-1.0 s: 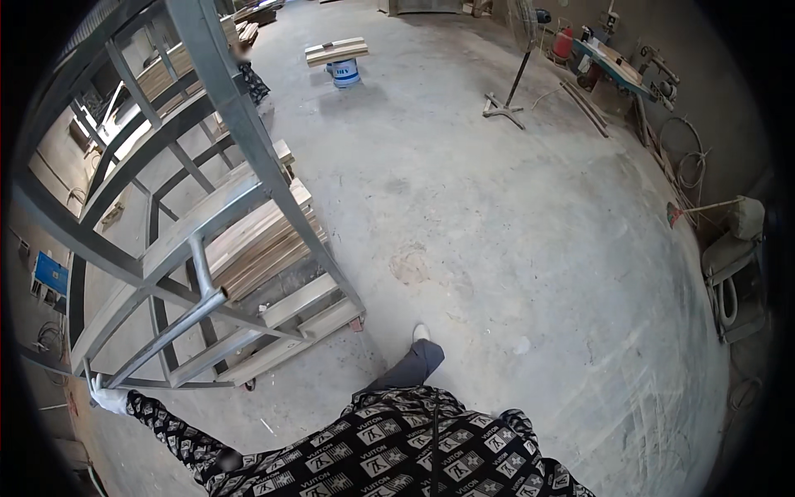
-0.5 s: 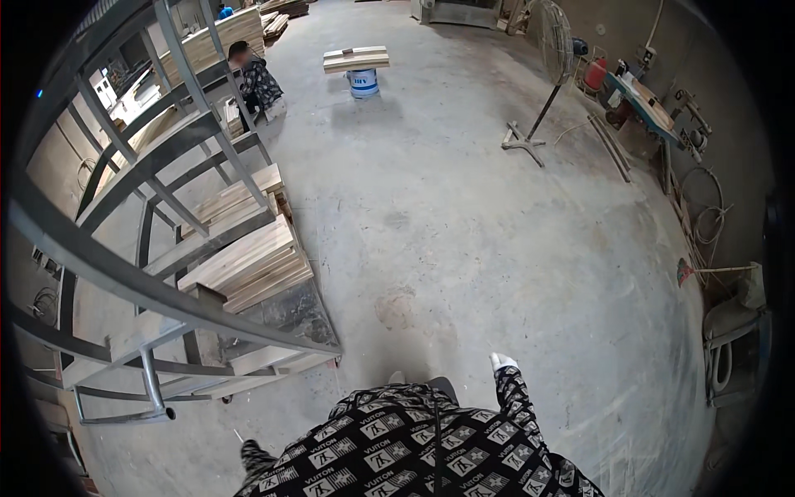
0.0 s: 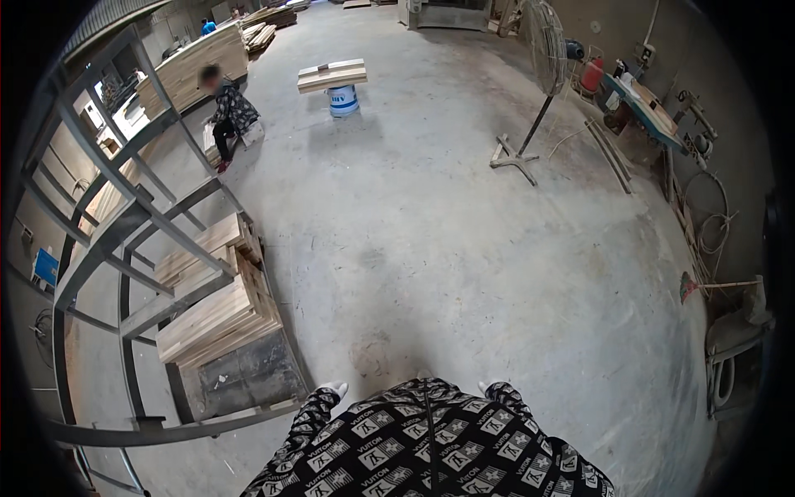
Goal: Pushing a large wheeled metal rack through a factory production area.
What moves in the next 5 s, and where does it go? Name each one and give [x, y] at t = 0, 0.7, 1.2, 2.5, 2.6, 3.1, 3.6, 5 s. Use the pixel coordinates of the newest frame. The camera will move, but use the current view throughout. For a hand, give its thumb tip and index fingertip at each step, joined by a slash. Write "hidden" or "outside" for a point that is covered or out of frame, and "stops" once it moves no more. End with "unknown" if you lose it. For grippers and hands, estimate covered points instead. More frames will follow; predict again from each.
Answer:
left hand: [346, 384]/[342, 383] [330, 350]/[326, 357] [349, 236]/[345, 242] [290, 177]/[290, 186] [292, 178]/[291, 187] [273, 158]/[274, 166] [240, 142]/[238, 149] [248, 117]/[247, 124]
right hand: [476, 386]/[480, 388] [438, 301]/[444, 306] unknown

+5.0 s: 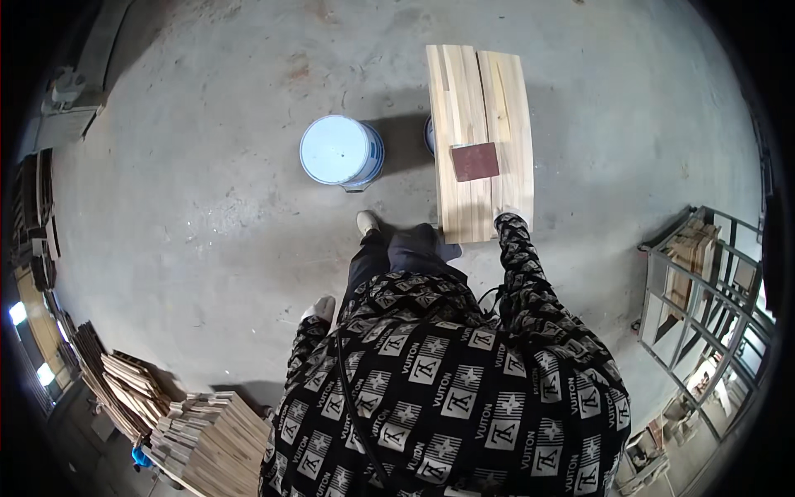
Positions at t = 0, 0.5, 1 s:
dark red sandpaper pad: [475, 162] [480, 169] [425, 167]
left hand: [333, 300]/[332, 297] [320, 296]/[320, 297] [333, 251]/[332, 246]
right hand: [494, 207]/[504, 209] [488, 177]/[503, 172] [454, 160]/[461, 153]

